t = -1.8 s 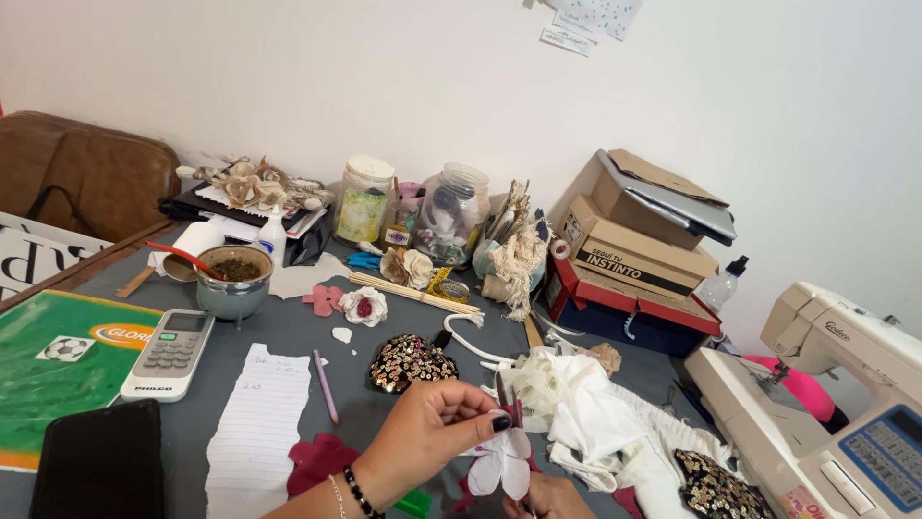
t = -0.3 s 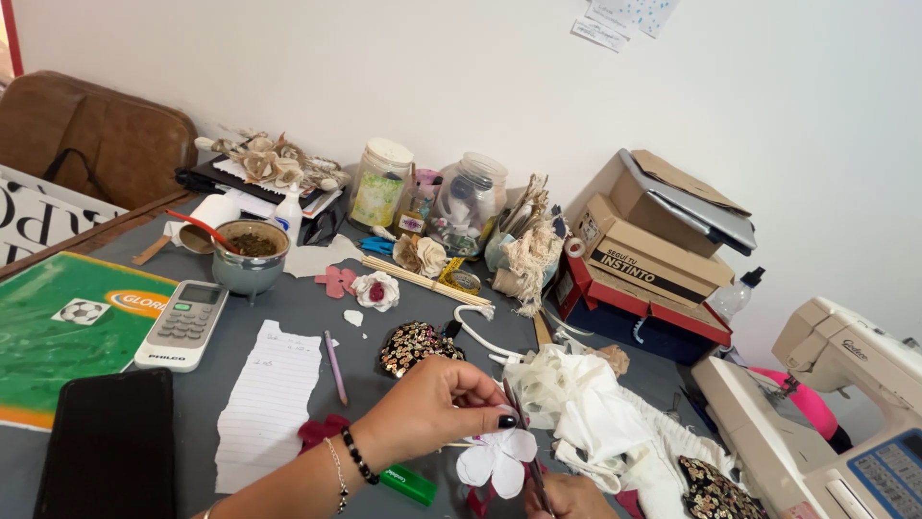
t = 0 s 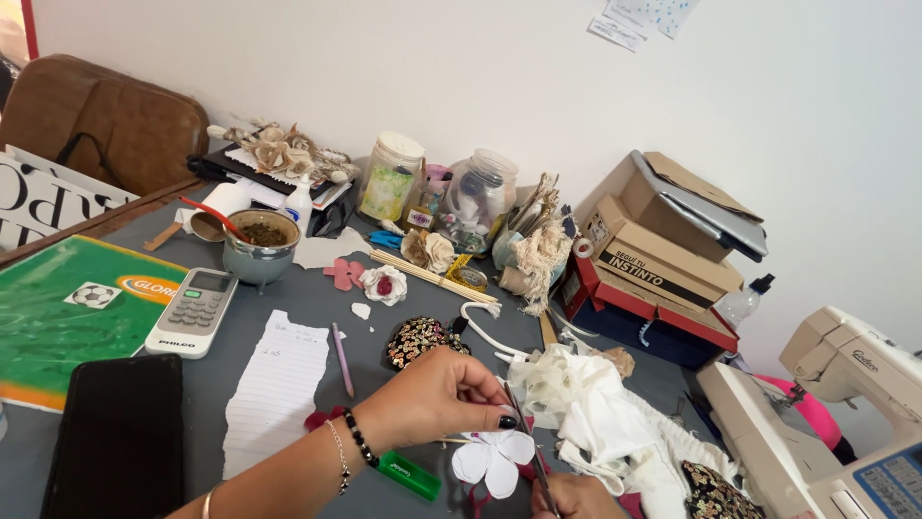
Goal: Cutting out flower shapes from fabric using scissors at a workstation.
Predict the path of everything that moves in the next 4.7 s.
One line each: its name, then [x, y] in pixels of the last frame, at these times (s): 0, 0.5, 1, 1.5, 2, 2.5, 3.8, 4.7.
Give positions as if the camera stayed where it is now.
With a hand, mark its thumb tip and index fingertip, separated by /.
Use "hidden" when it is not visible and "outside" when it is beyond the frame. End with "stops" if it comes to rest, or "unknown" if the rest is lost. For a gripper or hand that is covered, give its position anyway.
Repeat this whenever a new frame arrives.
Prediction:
metal scissors: [533, 450] [577, 429] [576, 454] [576, 452] [587, 440] [591, 436] [538, 451] [535, 450]
white paper flower template: [493, 454] [498, 473] [516, 492] [511, 459] [521, 450] [515, 444] [508, 396] [504, 397]
burgundy fabric flower: [516, 418] [517, 428] [509, 463] [523, 439] [513, 432] [524, 426] [502, 374] [496, 370]
left hand: [510, 422]/[508, 418] [523, 443]/[521, 434] [534, 482]/[530, 448] [533, 447]/[545, 443] [538, 459]/[536, 430] [529, 440]/[529, 445] [511, 396]/[515, 380] [505, 398]/[512, 390]
right hand: [526, 506]/[543, 515] [572, 470]/[558, 505] [536, 481]/[536, 484] [537, 483]/[538, 468] [542, 469]/[548, 476] [545, 466]/[549, 473] [530, 497]/[527, 518] [524, 490]/[532, 515]

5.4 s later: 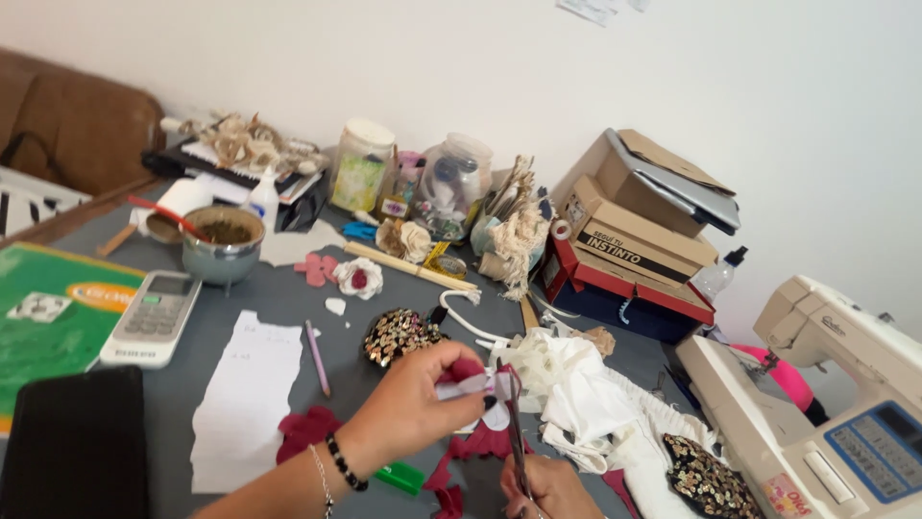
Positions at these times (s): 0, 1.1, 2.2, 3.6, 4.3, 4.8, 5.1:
metal scissors: [516, 435] [508, 418] [515, 426] [511, 433] stops
white paper flower template: [484, 394] [490, 415] [482, 407] [447, 397] [439, 408] [441, 417] [437, 416]
burgundy fabric flower: [467, 372] [479, 445] [490, 378] [434, 363] [439, 374] stops
left hand: [482, 401]/[480, 392] [496, 396]/[490, 397] [494, 390]/[493, 389] [460, 391]/[441, 398] [444, 410]/[428, 412] [445, 420]/[431, 419] [441, 417]/[427, 420]
right hand: [509, 477]/[516, 497] [498, 463]/[497, 491] [504, 476]/[506, 494] [501, 499]/[524, 509] [518, 511]/[521, 511] [513, 503]/[524, 513] [508, 506]/[524, 511]

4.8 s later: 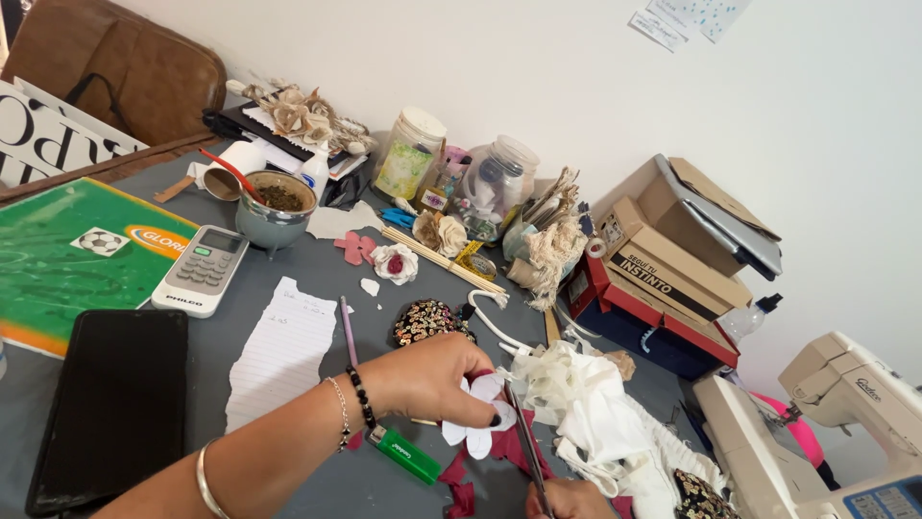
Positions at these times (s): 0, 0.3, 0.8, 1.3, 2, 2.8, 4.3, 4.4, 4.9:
metal scissors: [527, 444] [526, 444] [535, 440] [577, 457] [542, 452] [530, 444] [532, 450] stops
white paper flower template: [480, 414] [476, 411] [471, 411] [500, 463] [521, 419] stops
burgundy fabric flower: [481, 376] [478, 374] [476, 374] [509, 436] [522, 394] [525, 397] [521, 404] stops
left hand: [483, 417]/[469, 414] [479, 413]/[465, 414] [477, 414]/[457, 406] [520, 459]/[514, 461] [538, 412]/[537, 406] [541, 417]/[536, 408] [534, 425]/[510, 392] stops
right hand: [525, 511]/outside [519, 513]/outside [523, 513]/outside [533, 485]/[541, 481] [544, 494]/outside [524, 490]/[523, 509] [522, 502]/[525, 517] [526, 496]/[526, 516] [526, 495]/[528, 516]

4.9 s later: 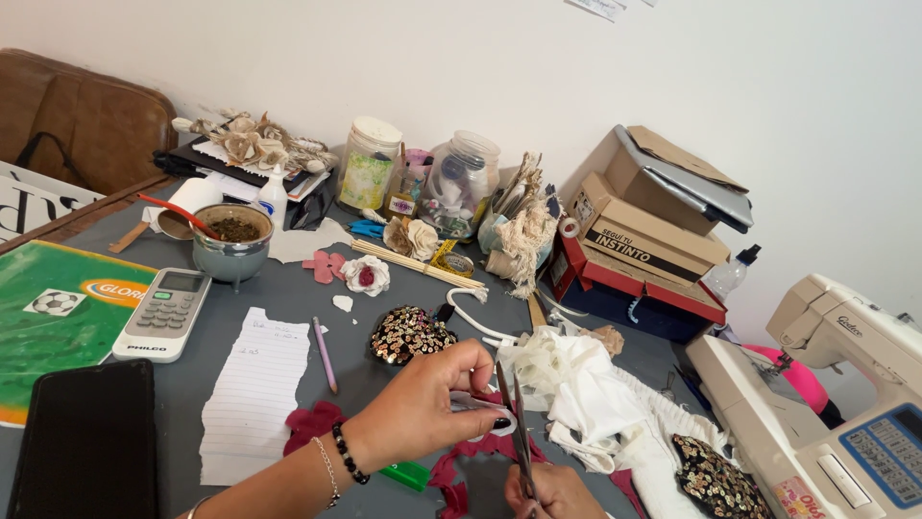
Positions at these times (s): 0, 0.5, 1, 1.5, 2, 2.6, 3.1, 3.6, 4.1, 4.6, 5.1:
metal scissors: [520, 440] [518, 440] [536, 429] [512, 460] [503, 453] stops
white paper flower template: [484, 414] [478, 408] [474, 407] [468, 401] [495, 411] [494, 418] [351, 518] [387, 510] outside stops
burgundy fabric flower: [487, 398] [484, 392] [476, 382] [480, 378] [502, 395] [499, 391] [336, 478] [335, 496] [337, 512] outside [319, 506]
left hand: [502, 417]/[471, 390] [496, 414]/[465, 385] [490, 409]/[476, 383] [472, 358]/[496, 376] [500, 383]/[526, 379] [482, 408]/[497, 393] [340, 511]/outside outside/[368, 491] [331, 514]/[371, 474] outside [305, 518]/[314, 466]
right hand: [513, 485]/[520, 505] [517, 491]/[522, 507] [518, 463]/[540, 483] [537, 480]/[536, 458] [498, 421]/[501, 412] [509, 419]/[518, 399] outside [421, 507]/[415, 469] [401, 514]/[384, 449] outside [349, 480]/[350, 478]

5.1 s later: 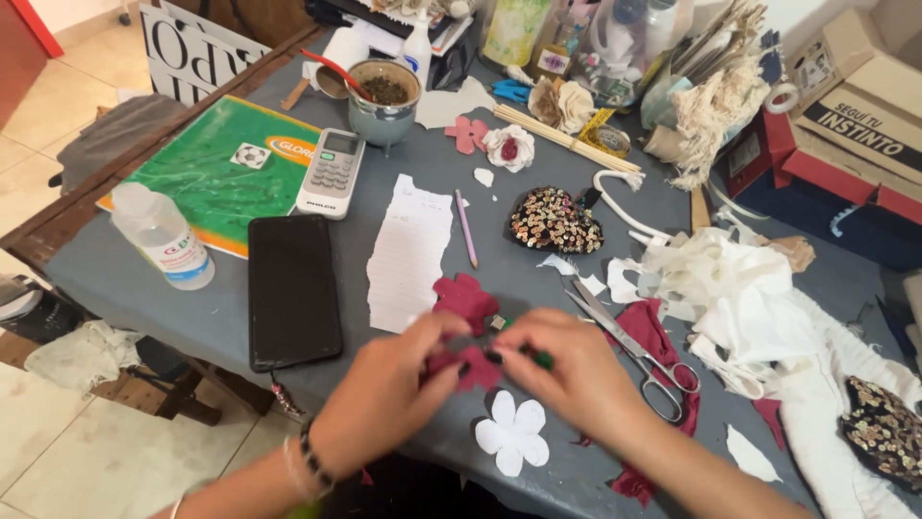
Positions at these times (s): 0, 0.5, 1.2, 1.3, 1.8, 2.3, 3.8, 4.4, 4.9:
white paper flower template: [511, 432] [511, 432] [511, 432] [511, 432] [516, 435] [508, 401] [477, 405] stops
burgundy fabric flower: [467, 368] [462, 307] stops
white fabric piece with cutouts: [749, 300] [749, 300] [749, 300] [749, 300] [749, 300] [749, 300] [749, 300] [779, 295] outside
left hand: [454, 374]/[463, 334] [447, 311]/[451, 269] [444, 356]/[442, 357] [487, 407]/[486, 394] [503, 417]/[498, 402] [493, 385]/[500, 363] unknown
right hand: [496, 355]/[496, 352] [486, 296]/[495, 296] [628, 366]/[615, 352] [628, 382]/[615, 371] [597, 402]/[593, 400] [576, 428]/[562, 405] [770, 363]/[768, 344] [854, 275]/[849, 270] outside

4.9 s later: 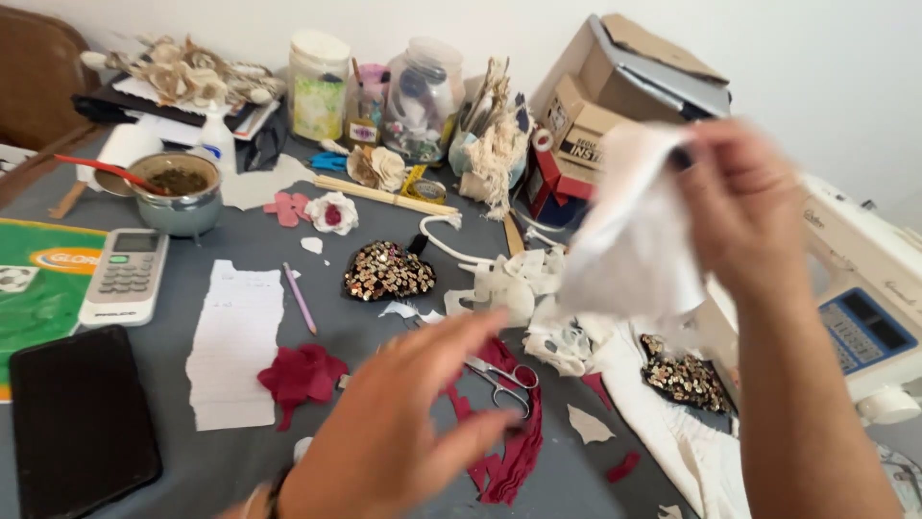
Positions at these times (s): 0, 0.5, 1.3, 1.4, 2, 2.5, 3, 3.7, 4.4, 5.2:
metal scissors: [493, 375] [493, 375] [493, 375] [493, 375] [493, 375] [493, 375] [493, 375] [493, 375] [509, 371] [659, 484]
white paper flower template: [333, 468] [333, 468] [333, 468] [333, 468] [333, 468] [333, 468] [330, 465] [408, 514] [311, 463] [311, 463]
white fabric piece with cutouts: [634, 231] [522, 345] [497, 412] [489, 401] [480, 366] [436, 405] [421, 416] [421, 401] [424, 415] [421, 403]
left hand: [512, 430]/[505, 329] [504, 266]/[500, 277] [504, 373]/[507, 343] [489, 343]/[483, 328] [394, 300]/[416, 317] [362, 484]/[356, 462] [311, 511]/[323, 505] outside [298, 441]/[286, 425] [414, 499]/[453, 487]
right hand: [684, 156]/[673, 151] [558, 311]/[565, 282] [579, 382]/[599, 364] [574, 375]/[589, 335] [549, 428]/[546, 413] outside/[445, 516] outside [454, 508]/[439, 478] [519, 395]/[508, 356] [635, 488]/[625, 467]

